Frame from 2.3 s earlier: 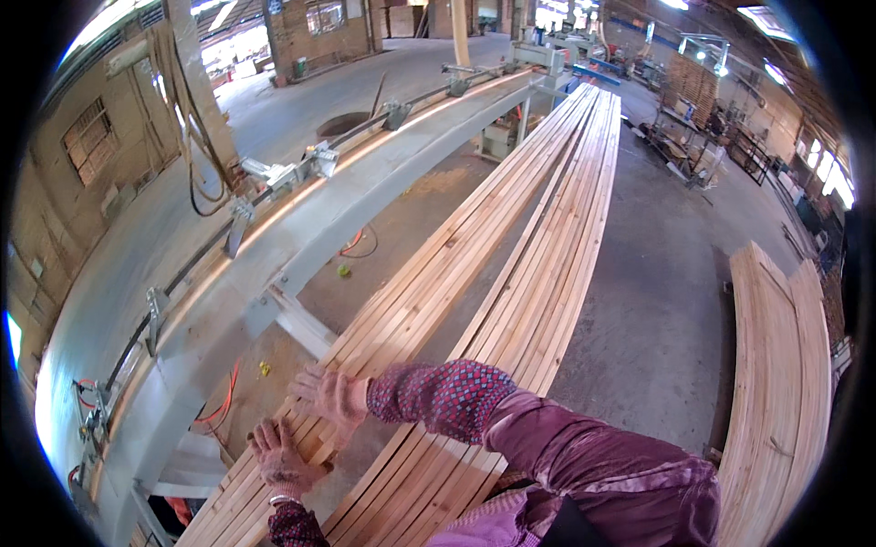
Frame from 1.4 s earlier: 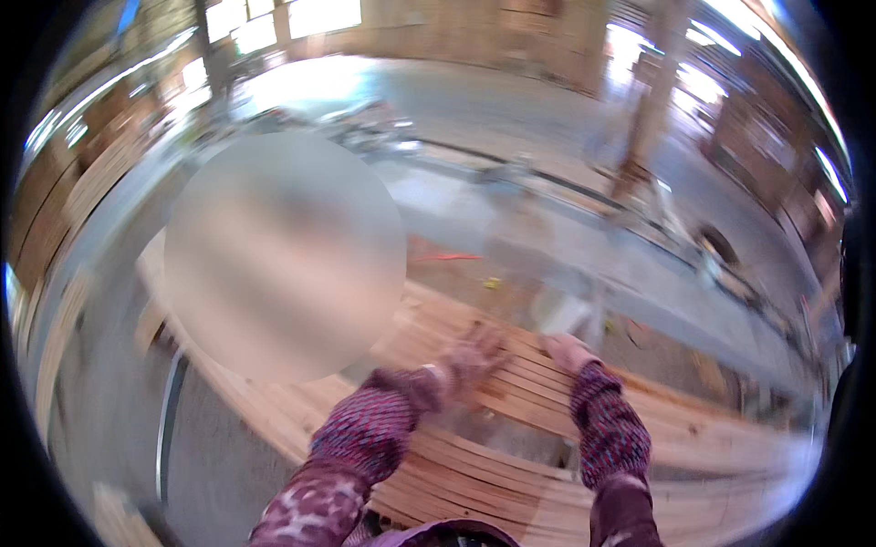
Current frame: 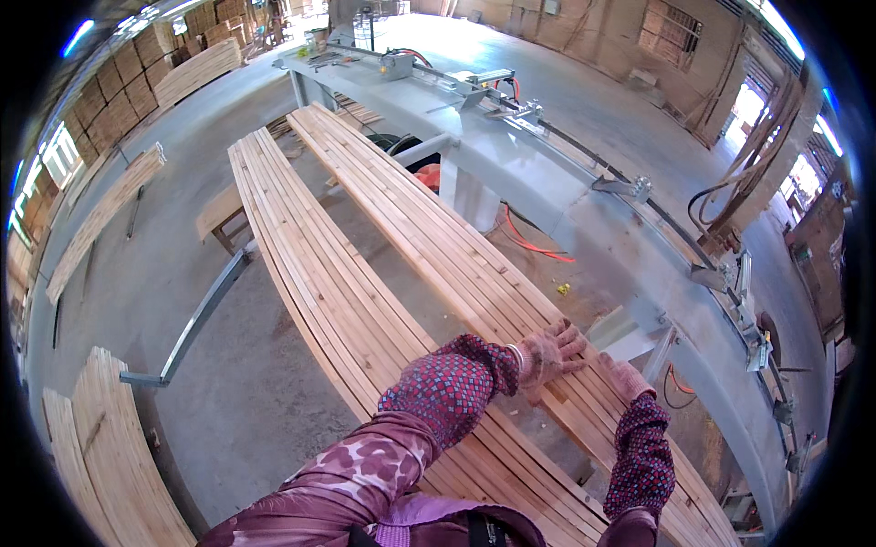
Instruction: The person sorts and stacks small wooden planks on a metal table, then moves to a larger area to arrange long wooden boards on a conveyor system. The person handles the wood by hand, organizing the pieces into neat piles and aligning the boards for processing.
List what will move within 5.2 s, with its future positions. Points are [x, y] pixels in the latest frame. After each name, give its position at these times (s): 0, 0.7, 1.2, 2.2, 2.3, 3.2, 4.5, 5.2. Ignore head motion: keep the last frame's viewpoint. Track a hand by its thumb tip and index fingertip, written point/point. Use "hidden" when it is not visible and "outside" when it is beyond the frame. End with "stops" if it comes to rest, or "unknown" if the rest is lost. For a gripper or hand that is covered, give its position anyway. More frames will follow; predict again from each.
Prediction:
left hand: [533, 396]/[581, 360] [534, 399]/[584, 360] [524, 393]/[573, 352] [517, 387]/[573, 351] [515, 386]/[571, 348] [514, 386]/[570, 348] [513, 383]/[568, 345] [522, 391]/[575, 356]
right hand: [603, 353]/[607, 366] [607, 359]/[609, 375] [589, 365]/[604, 366] [578, 362]/[598, 365] [579, 364]/[598, 367] [577, 360]/[595, 365] [579, 358]/[596, 364] [583, 365]/[600, 368]

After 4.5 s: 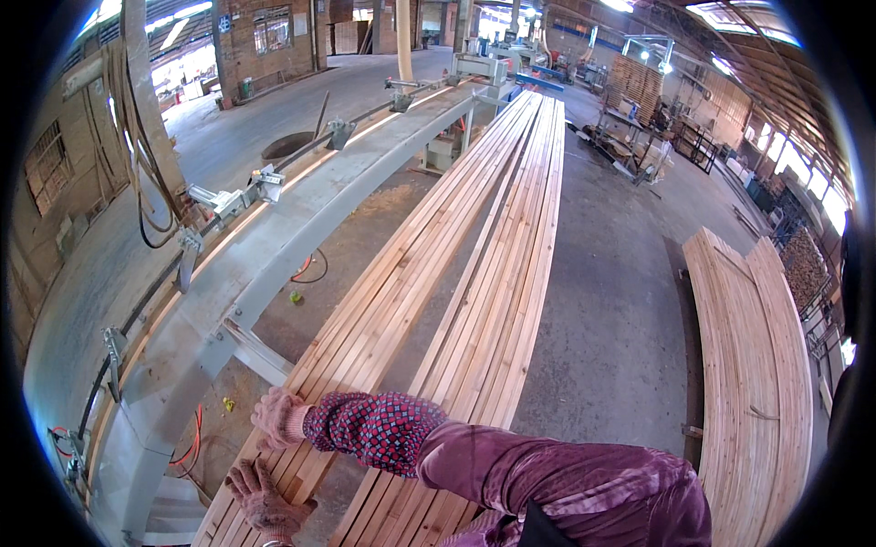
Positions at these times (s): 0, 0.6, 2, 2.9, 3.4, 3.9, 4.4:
long narrow wooden plank: [246, 219] [246, 219] [262, 382] [254, 417] [258, 418] [254, 407] [257, 398]
right hand: [266, 448]/[269, 420] [269, 445]/[271, 419] [248, 422]/[257, 403] [251, 407]/[262, 391] [262, 410]/[268, 394] [252, 406]/[269, 389] [257, 391]/[256, 384]

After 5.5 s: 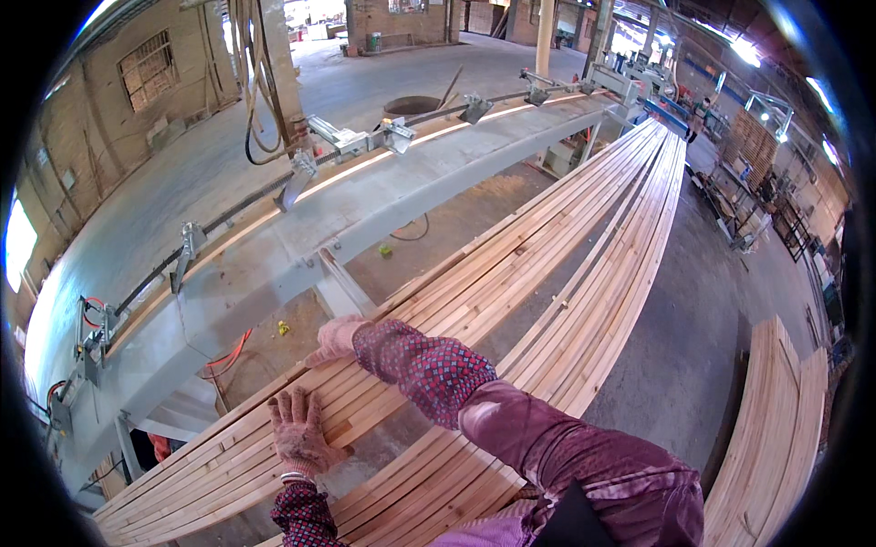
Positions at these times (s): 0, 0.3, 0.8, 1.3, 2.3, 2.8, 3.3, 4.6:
long narrow wooden plank: [267, 212] [267, 212] [267, 212] [267, 212] [267, 212] [324, 329] [292, 358] [304, 354]
left hand: [349, 450]/[313, 396] [348, 449]/[313, 395] [347, 449]/[312, 396] [347, 450]/[311, 395] [346, 447]/[310, 393] [352, 445]/[319, 389] [346, 449]/[311, 394] [189, 435]/[201, 417]
right hand: [310, 364]/[334, 346] [308, 365]/[331, 343] [308, 363]/[332, 343] [307, 364]/[332, 343] [303, 362]/[325, 339] [326, 344]/[329, 327] [316, 360]/[332, 343] [408, 281]/[398, 270]

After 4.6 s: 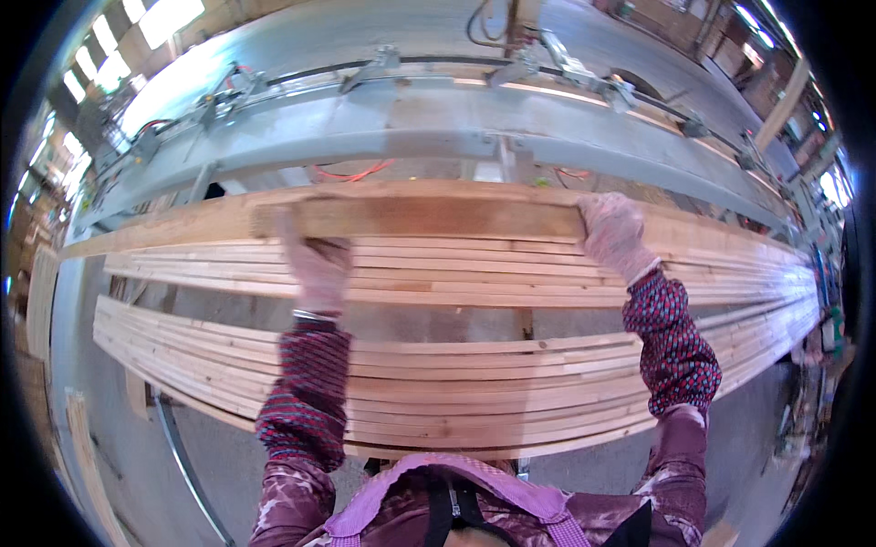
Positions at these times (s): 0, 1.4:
long narrow wooden plank: [465, 215] [214, 464]
left hand: [284, 212]/[309, 203] [180, 468]/[174, 451]
right hand: [588, 228]/[586, 211] [323, 463]/[287, 431]

